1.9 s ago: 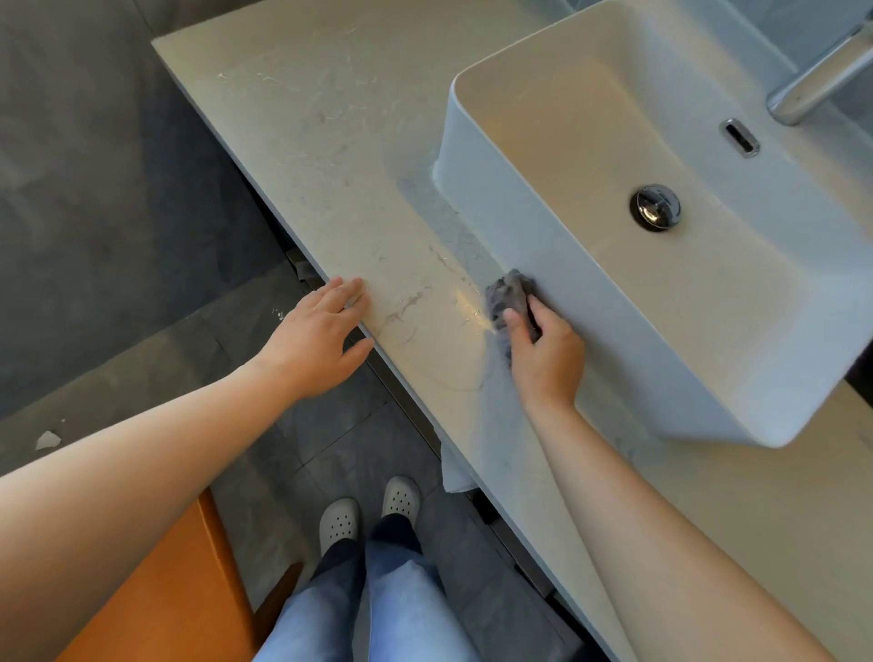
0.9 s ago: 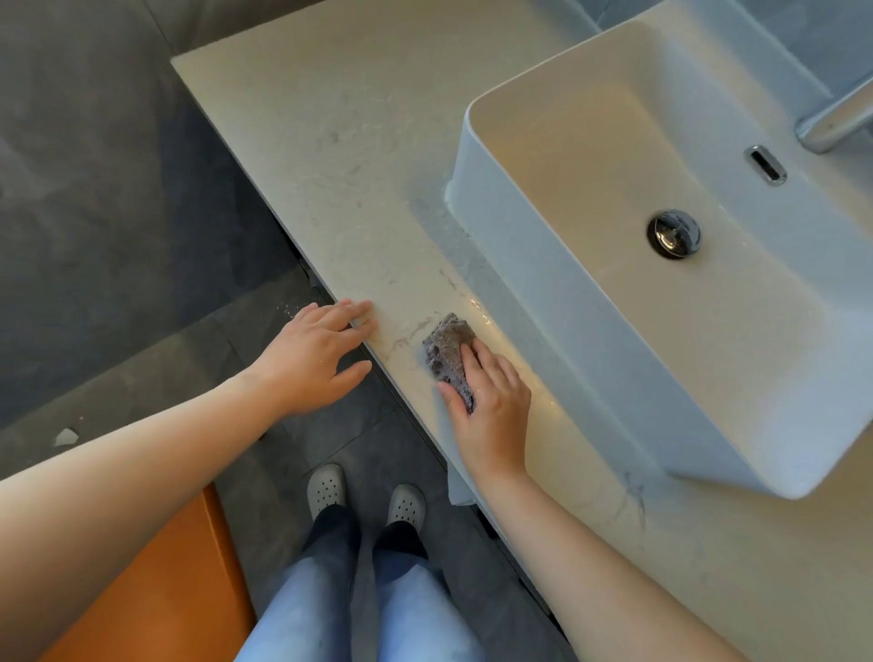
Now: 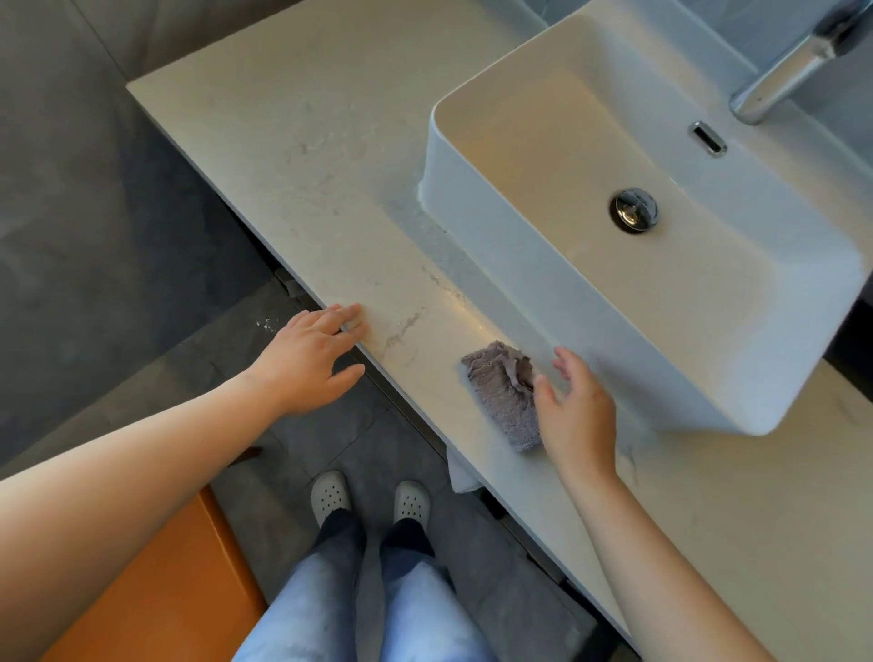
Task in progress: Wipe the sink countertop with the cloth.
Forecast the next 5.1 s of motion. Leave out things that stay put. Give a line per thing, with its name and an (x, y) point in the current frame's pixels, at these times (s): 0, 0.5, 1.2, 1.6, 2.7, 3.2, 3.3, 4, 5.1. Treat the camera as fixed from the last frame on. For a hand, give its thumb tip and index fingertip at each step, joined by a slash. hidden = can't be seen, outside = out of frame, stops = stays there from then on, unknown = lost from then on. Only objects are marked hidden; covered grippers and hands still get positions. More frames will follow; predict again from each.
gray cloth: (503, 392) (499, 358) (423, 346) (475, 298) (376, 336) (436, 239) (435, 237) (346, 323) (407, 208)
left hand: (364, 364)/(366, 323) (363, 368)/(365, 323) (352, 357)/(362, 321) (332, 321)/(325, 266) (314, 303)/(325, 267) (320, 309)/(325, 264) (318, 290)/(314, 246) (316, 274)/(306, 219) (317, 276)/(306, 221)
right hand: (543, 376)/(559, 347) (494, 377)/(506, 353) (424, 369)/(436, 342) (469, 318)/(485, 295) (383, 357)/(391, 329) (439, 258)/(449, 241) (435, 255)/(446, 241) (359, 341)/(361, 314) (405, 225)/(415, 208)

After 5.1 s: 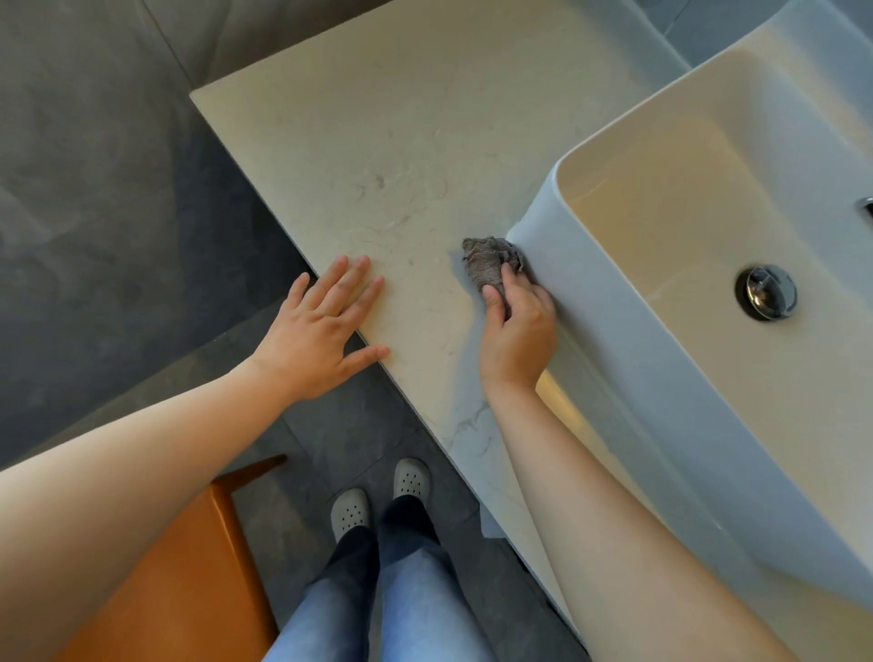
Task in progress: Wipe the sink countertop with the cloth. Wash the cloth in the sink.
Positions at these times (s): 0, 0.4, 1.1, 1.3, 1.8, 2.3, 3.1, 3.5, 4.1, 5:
gray cloth: (494, 266) (441, 303) (443, 295) (491, 256) (444, 247) (332, 300) (355, 263) (326, 308) (602, 263) outside
left hand: (387, 346)/(377, 274) (369, 337)/(365, 273) (333, 291)/(325, 221) (327, 292)/(324, 222) (323, 291)/(324, 222) (296, 252)/(294, 187) (282, 240)/(295, 188) (250, 219)/(275, 201) (583, 167)/(540, 191) outside
right hand: (490, 287)/(502, 267) (449, 328)/(458, 302) (447, 324)/(459, 298) (490, 278)/(504, 261) (441, 273)/(457, 253) (354, 319)/(359, 289) (355, 288)/(371, 262) (339, 309)/(331, 290) (660, 218)/(598, 229) outside

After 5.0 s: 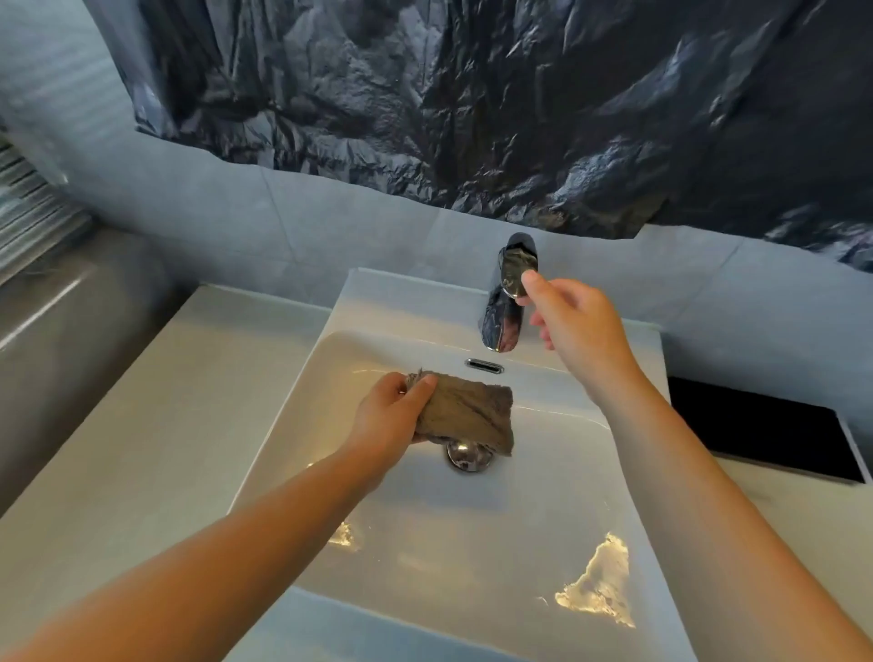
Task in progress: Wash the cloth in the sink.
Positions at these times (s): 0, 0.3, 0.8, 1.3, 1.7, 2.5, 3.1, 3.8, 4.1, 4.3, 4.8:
gray cloth: (461, 412) (471, 409) (494, 400) (476, 413) (457, 415) (457, 423) (469, 444) (476, 469) (468, 462) (470, 460) (471, 455)
chrome faucet lever: (517, 269) (522, 248) (524, 250) (524, 250) (518, 250) (518, 268) stops
left hand: (431, 375)/(429, 392) (441, 369)/(439, 385) (470, 363)/(466, 380) (450, 368)/(452, 374) (449, 364)/(450, 373) (455, 389)/(456, 389) (466, 480)/(472, 399) (468, 530)/(475, 507) (462, 501)/(456, 471) (458, 466)/(456, 447) (462, 485)/(462, 469)
right hand: (529, 270)/(518, 307) (532, 245)/(515, 264) (526, 398)/(525, 394) (506, 380)/(497, 387) (514, 298)/(533, 241) (493, 406)/(491, 384) (500, 391)/(491, 409) (515, 412)/(490, 411) (500, 405)/(483, 451) (491, 435)/(476, 456) (525, 427)/(516, 396)

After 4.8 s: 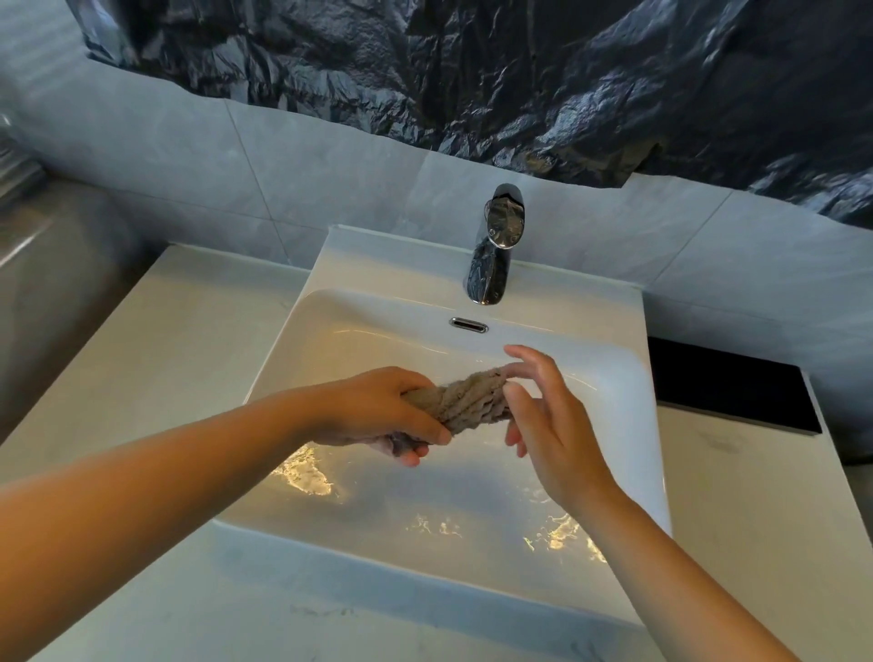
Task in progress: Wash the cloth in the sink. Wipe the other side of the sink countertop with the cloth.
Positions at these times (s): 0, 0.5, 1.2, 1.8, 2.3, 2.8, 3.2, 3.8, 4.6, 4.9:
gray cloth: (457, 405) (460, 413) (463, 434) (462, 411) (456, 434) (460, 450) (469, 445) (330, 472) outside (24, 527)
left hand: (447, 435)/(447, 421) (464, 464)/(443, 453) (459, 432)/(451, 408) (462, 443)/(431, 450) (454, 483)/(427, 469) (451, 440)/(449, 424) (455, 440)/(454, 422) (307, 470)/(322, 495) outside outside
right hand: (511, 375)/(502, 348) (482, 370)/(471, 410) (466, 419)/(474, 447) (509, 415)/(505, 359) (482, 390)/(467, 436) (477, 450)/(463, 470) (474, 443)/(470, 469) (379, 444)/(389, 407) outside (43, 457)/(46, 484)

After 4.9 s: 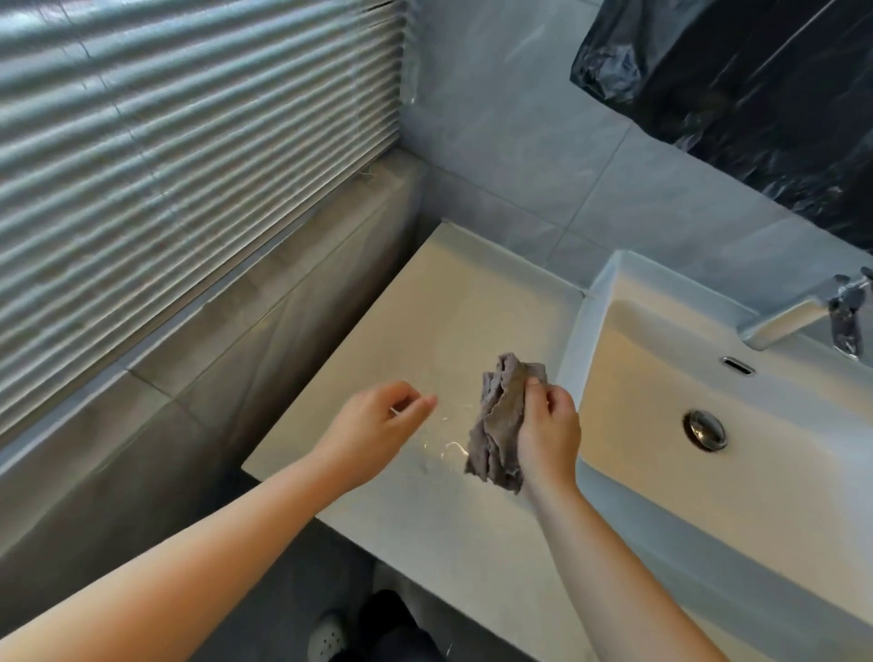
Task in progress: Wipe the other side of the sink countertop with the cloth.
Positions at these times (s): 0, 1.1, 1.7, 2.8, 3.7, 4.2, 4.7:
gray cloth: (503, 423) (460, 221) (434, 241) (450, 284) (481, 284) (538, 259) (518, 291)
left hand: (438, 397)/(429, 413) (391, 289)/(384, 310) stops
right hand: (538, 376)/(522, 397) (464, 221)/(467, 221) (433, 237)/(432, 240) (450, 279)/(449, 276) (480, 284)/(484, 281) (538, 262)/(543, 256) (517, 294)/(521, 292)

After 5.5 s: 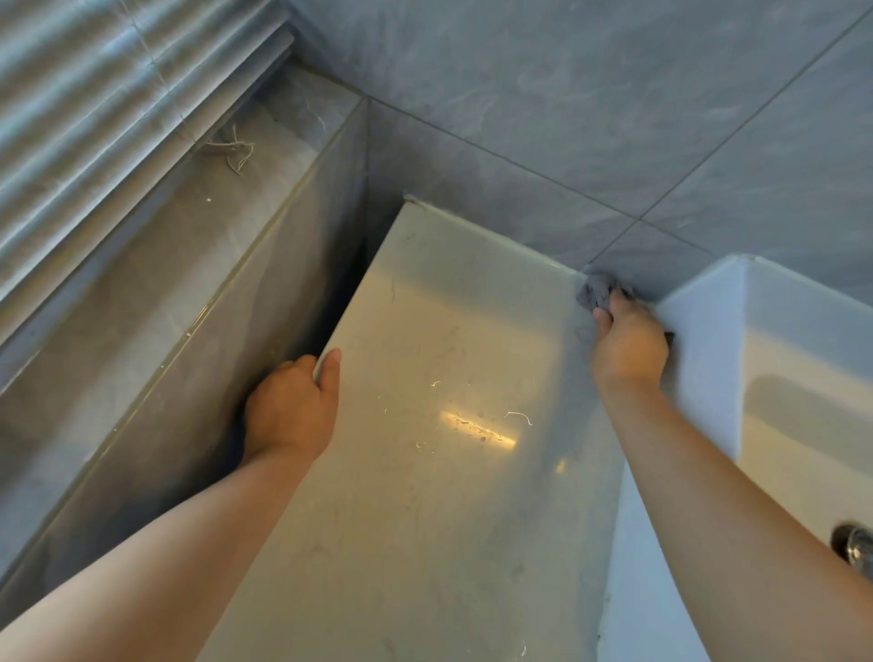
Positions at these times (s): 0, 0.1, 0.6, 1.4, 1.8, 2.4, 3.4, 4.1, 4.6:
gray cloth: (602, 292) (596, 302) (543, 406) (558, 399) (544, 430) (564, 411) (546, 451) (493, 360) (373, 476)
left hand: (326, 350)/(314, 386) (326, 350)/(314, 386) (327, 350)/(315, 385) (328, 348)/(312, 379) (329, 350)/(314, 384) (329, 349)/(312, 383) (330, 347)/(309, 377) (329, 347)/(313, 382) (273, 440)/(275, 476)
right hand: (604, 311)/(615, 297) (605, 323)/(616, 299) (557, 404)/(560, 383) (552, 420)/(559, 395) (567, 418)/(568, 390) (563, 436)/(571, 411) (538, 476)/(551, 450) (491, 383)/(500, 356) (385, 488)/(384, 456)

